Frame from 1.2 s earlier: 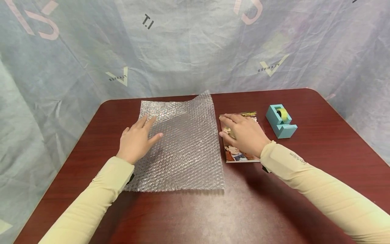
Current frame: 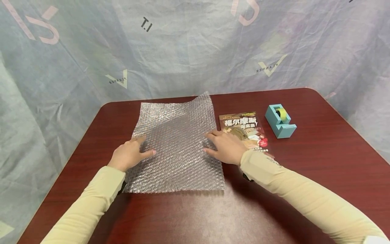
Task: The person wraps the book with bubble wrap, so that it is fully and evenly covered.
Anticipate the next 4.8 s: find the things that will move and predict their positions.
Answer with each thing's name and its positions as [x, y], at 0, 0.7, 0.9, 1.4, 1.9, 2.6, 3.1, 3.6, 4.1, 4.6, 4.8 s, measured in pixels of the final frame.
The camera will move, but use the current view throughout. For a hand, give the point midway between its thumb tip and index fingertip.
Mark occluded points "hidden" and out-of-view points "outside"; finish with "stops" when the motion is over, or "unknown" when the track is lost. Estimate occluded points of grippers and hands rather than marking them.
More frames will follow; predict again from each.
left hand: [150, 145] [151, 151] [151, 152] [151, 152] [152, 152] [152, 151] [151, 151] [150, 152] [150, 152] [147, 147] [140, 147]
right hand: [204, 143] [206, 149] [206, 150] [207, 151] [208, 152] [209, 153] [208, 154] [206, 152] [211, 145] stops

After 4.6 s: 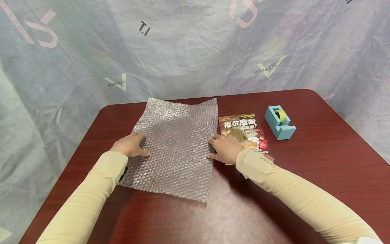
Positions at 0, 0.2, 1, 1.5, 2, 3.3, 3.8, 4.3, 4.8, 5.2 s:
left hand: [146, 144] [140, 143] [136, 154] [137, 148] [146, 143] [179, 128] [196, 128] [216, 136] [224, 141] [226, 142]
right hand: [210, 151] [210, 151] [211, 151] [209, 150] [210, 147] [241, 132] [250, 129] [256, 130] [259, 132] [259, 137]

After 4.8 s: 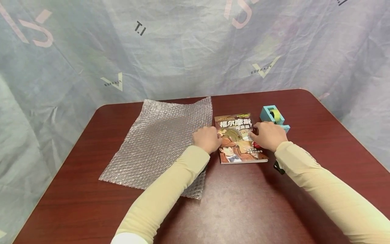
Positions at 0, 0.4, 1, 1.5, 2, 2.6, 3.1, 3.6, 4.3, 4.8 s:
illustrated paperback book: [239, 138] [240, 138] [239, 137] [240, 137] [237, 136] [236, 136] [234, 134] [235, 135] [234, 136] [228, 134]
left hand: [218, 140] [221, 141] [225, 140] [228, 139] [224, 137] [221, 138] [221, 135] [221, 138] [220, 137] [213, 137]
right hand: [253, 131] [254, 136] [252, 137] [253, 137] [248, 137] [249, 132] [249, 131] [250, 132] [249, 133] [244, 131]

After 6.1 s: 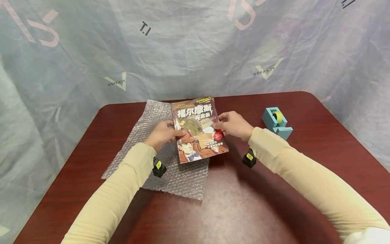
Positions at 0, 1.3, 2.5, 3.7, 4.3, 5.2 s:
illustrated paperback book: [198, 129] [170, 134] [169, 138] [169, 139] [169, 140] [173, 140]
left hand: [183, 129] [155, 138] [152, 143] [151, 144] [151, 145] [152, 141]
right hand: [214, 123] [188, 129] [184, 130] [185, 145] [187, 148] [189, 143]

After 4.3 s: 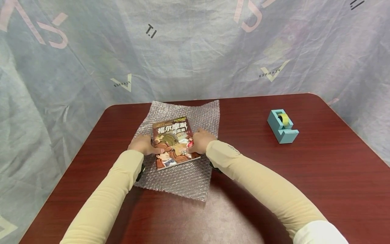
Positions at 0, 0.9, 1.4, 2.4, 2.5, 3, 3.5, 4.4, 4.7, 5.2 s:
left hand: [157, 147] [158, 143] [159, 143] [159, 143] [158, 143] [159, 143] [158, 142] [165, 168] [163, 178] [162, 177]
right hand: [192, 150] [195, 145] [196, 150] [196, 148] [195, 148] [196, 146] [195, 142] [197, 161] [202, 165] [204, 170]

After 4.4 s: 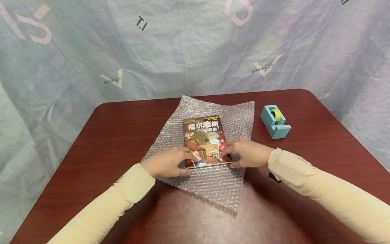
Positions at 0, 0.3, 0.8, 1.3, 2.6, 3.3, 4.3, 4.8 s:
clear bubble wrap sheet: [205, 146] [205, 146] [205, 146] [204, 139] stops
left hand: [195, 168] [193, 178] [192, 177] [189, 171] [197, 159] [214, 154] [217, 156] [218, 155]
right hand: [227, 164] [231, 168] [233, 174] [228, 164] [223, 148] [220, 155] [246, 134] [248, 140]

